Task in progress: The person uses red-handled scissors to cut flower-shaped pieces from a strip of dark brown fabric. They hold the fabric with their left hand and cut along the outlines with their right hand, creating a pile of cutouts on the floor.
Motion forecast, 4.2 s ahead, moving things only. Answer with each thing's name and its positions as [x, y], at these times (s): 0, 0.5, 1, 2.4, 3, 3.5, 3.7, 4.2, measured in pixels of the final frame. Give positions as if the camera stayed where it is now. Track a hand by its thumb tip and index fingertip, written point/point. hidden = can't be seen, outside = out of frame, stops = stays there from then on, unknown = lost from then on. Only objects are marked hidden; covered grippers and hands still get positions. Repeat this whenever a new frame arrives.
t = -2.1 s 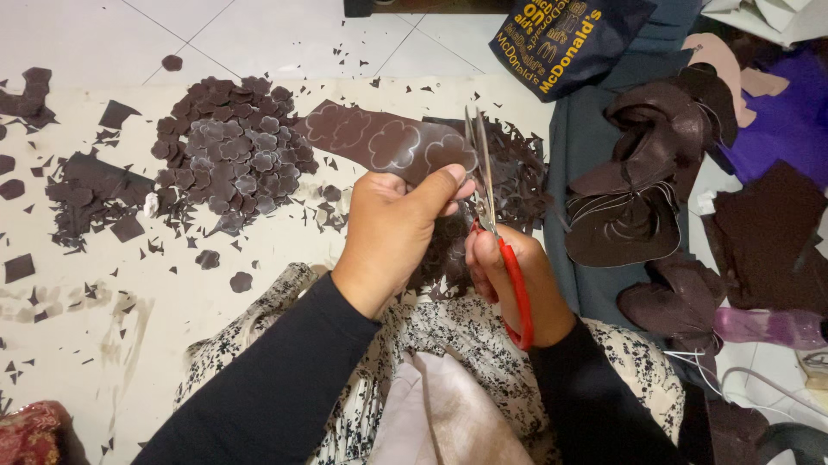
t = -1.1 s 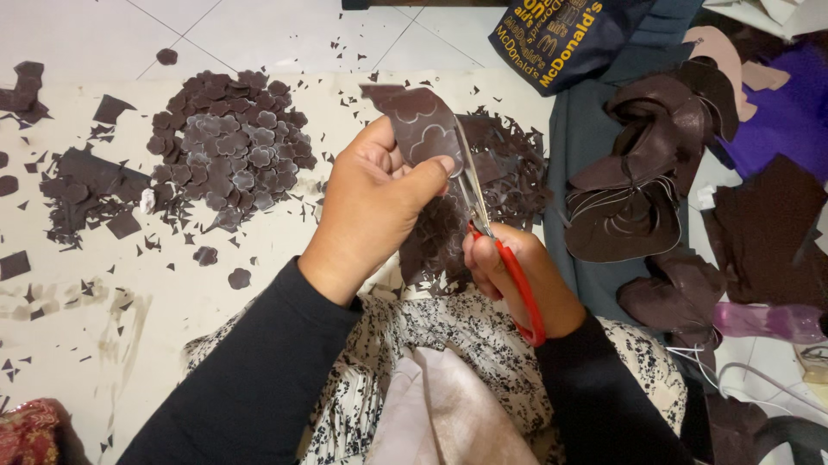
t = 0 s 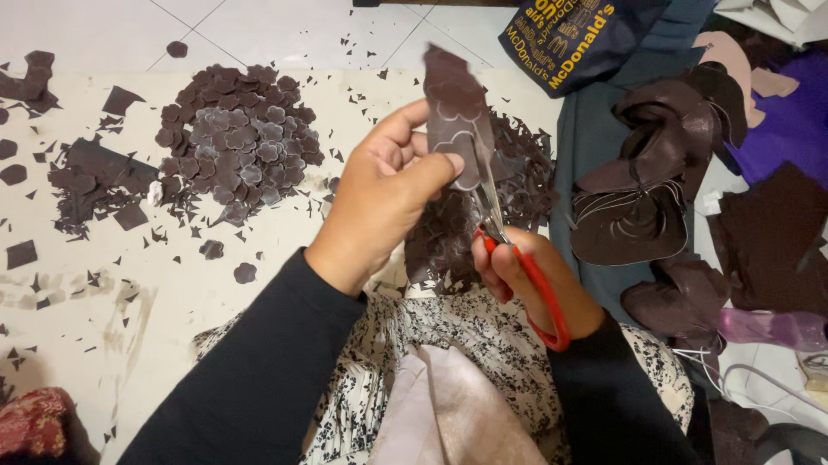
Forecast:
dark brown fabric strip with flower outlines: [455, 114] [457, 102] [454, 128] [417, 110] [423, 116] [426, 123] [417, 127] [419, 130]
left hand: [454, 161]/[454, 99] [457, 162]/[455, 100] [467, 160]/[466, 131] [455, 170]/[456, 136] [453, 168]/[453, 128] [456, 169]/[454, 133] [462, 164]/[455, 137] [469, 163]/[461, 142]
right hand: [508, 250]/[484, 272] [507, 252]/[474, 270] [509, 243]/[486, 259] [491, 261]/[464, 269] [491, 252]/[476, 273] [486, 249]/[479, 272] [495, 246]/[481, 269] [485, 244]/[478, 267]

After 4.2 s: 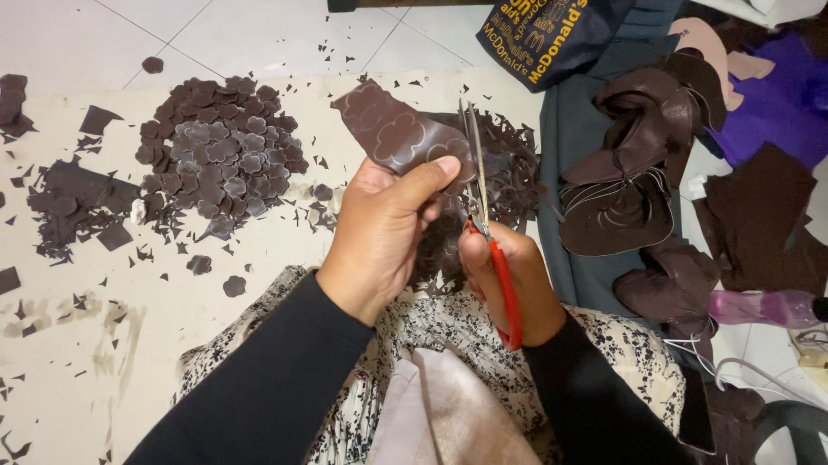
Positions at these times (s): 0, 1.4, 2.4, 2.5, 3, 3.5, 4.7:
dark brown fabric strip with flower outlines: [396, 133] [418, 93] [427, 97] [428, 97] [424, 102] [422, 99] [443, 127]
left hand: [448, 163]/[439, 142] [432, 160]/[433, 114] [447, 172]/[449, 117] [444, 171]/[448, 117] [443, 172]/[445, 115] [438, 172]/[438, 109] [421, 166]/[418, 180]
right hand: [470, 243]/[466, 266] [483, 250]/[461, 269] [478, 248]/[466, 270] [478, 249]/[468, 272] [480, 261]/[458, 273] [468, 248]/[463, 272] [470, 248]/[472, 273]

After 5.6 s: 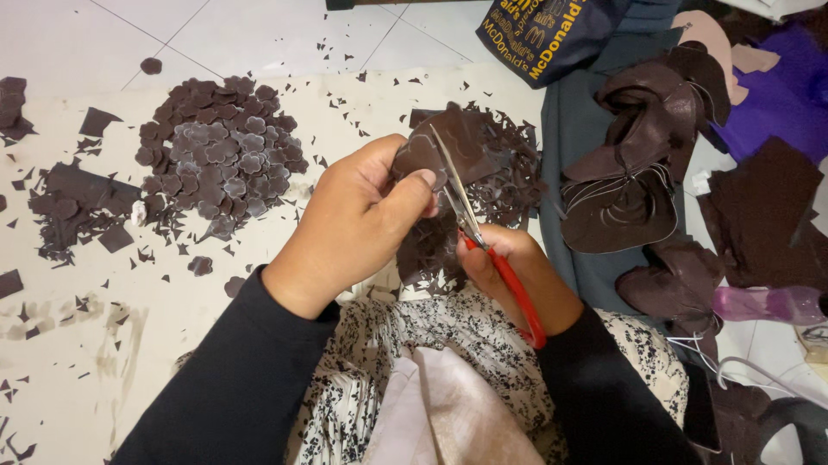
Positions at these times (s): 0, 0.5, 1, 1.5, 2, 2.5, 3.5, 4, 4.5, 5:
red-handled scissors: [476, 236] [477, 234] [480, 232] [483, 228] [478, 231] [472, 234] [480, 228] [474, 233] [467, 236] [459, 244]
dark brown fabric strip with flower outlines: [448, 143] [446, 146] [456, 122] [476, 95] [451, 115] [450, 141] [475, 136] [482, 146] [466, 151] [460, 181]
left hand: [427, 179]/[438, 185] [435, 172]/[435, 171] [436, 169]/[445, 164] [447, 172]/[448, 171] [439, 161]/[448, 166] [431, 167]/[434, 175] [435, 160]/[449, 158] [429, 165]/[435, 176] [418, 152]/[420, 172] [413, 156]/[417, 169]
right hand: [468, 253]/[473, 272] [471, 252]/[472, 272] [487, 253]/[475, 273] [478, 246]/[469, 270] [469, 245]/[474, 275] [466, 249]/[472, 274] [467, 238]/[473, 268] [467, 245]/[468, 272] [458, 253]/[464, 273] [458, 266]/[453, 283]

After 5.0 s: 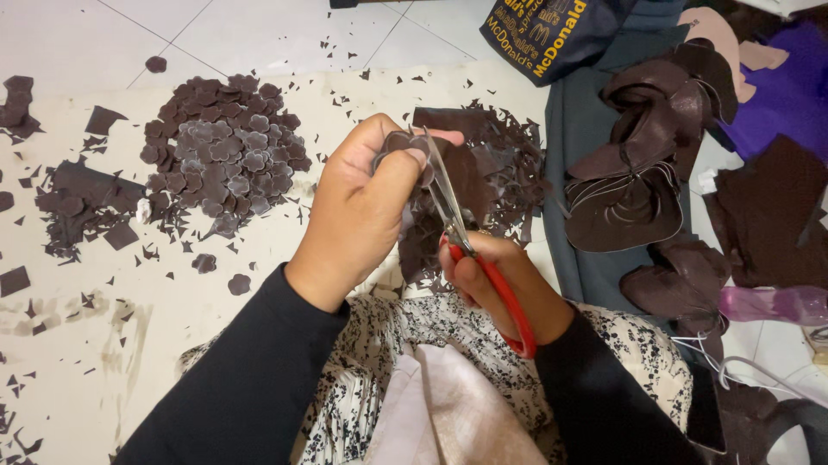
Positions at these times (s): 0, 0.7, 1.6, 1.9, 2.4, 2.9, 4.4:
dark brown fabric strip with flower outlines: [463, 178] [484, 178] [491, 178] [489, 176] [479, 151] [460, 166] [430, 217]
dark brown flower-shaped cutout: hidden hidden hidden hidden [426, 163] [409, 172] [411, 169]
left hand: [416, 152]/[420, 166] [412, 152]/[409, 170] [425, 163]/[417, 180] [424, 165]/[425, 181] [430, 157]/[431, 173] [410, 165]/[405, 180] [404, 178]/[420, 173]
right hand: [461, 263]/[456, 281] [458, 256]/[464, 284] [469, 254]/[465, 284] [478, 253]/[467, 282] [469, 245]/[471, 284] [477, 266]/[464, 297] [478, 269]/[463, 295]

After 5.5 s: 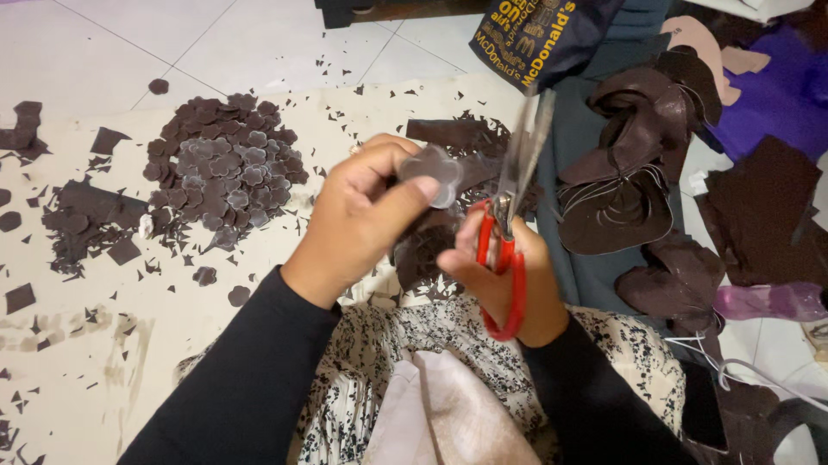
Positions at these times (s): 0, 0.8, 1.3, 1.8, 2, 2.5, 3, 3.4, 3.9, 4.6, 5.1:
red-handled scissors: [503, 220] [556, 189] [552, 186] [609, 195] [616, 187] [629, 183] [587, 218] [542, 242] [528, 239] [528, 233] [515, 227]
dark brown fabric strip with flower outlines: [446, 235] [480, 217] [476, 216] [520, 208] [557, 201] [492, 241] [482, 242] [481, 222] [471, 212] [471, 205] [455, 198]
dark brown flower-shaped cutout: [431, 176] [430, 151] hidden hidden hidden hidden hidden hidden hidden hidden hidden
left hand: [422, 189]/[430, 193] [429, 152]/[415, 179] [375, 130]/[355, 123] [508, 188]/[510, 155] [518, 272]/[540, 175] [497, 222]/[526, 211] [492, 214]/[511, 217] [489, 188]/[505, 196] [482, 179]/[488, 195] [481, 170]/[489, 184] [462, 165]/[467, 179]
right hand: [447, 261]/[465, 244] [512, 208]/[511, 218] [511, 204]/[517, 213] [559, 209]/[560, 214] [555, 201]/[551, 196] [570, 193]/[557, 202] [537, 242]/[538, 254] [508, 281]/[519, 268] [499, 276]/[495, 271] [522, 245]/[502, 268] [511, 241]/[507, 271]

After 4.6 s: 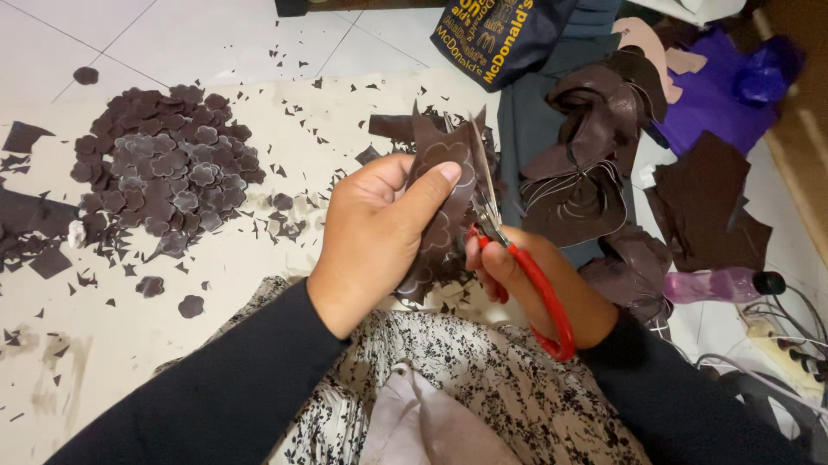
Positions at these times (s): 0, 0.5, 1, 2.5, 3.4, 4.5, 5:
red-handled scissors: [495, 232] [483, 227] [494, 232] [501, 225] [507, 238] [519, 210] [482, 214]
dark brown fabric strip with flower outlines: [439, 207] [423, 200] [423, 200] [441, 239] [422, 253] [448, 148] [377, 163]
left hand: [448, 170]/[457, 185] [428, 166]/[435, 179] [434, 170]/[437, 187] [450, 174]/[463, 163] [447, 181]/[463, 183] [475, 189]/[495, 210] [441, 154]/[451, 146]
right hand: [491, 245]/[471, 268] [480, 242]/[476, 271] [483, 251]/[482, 264] [498, 239]/[484, 263] [498, 258]/[502, 277] [510, 219]/[501, 259] [475, 218]/[469, 265]

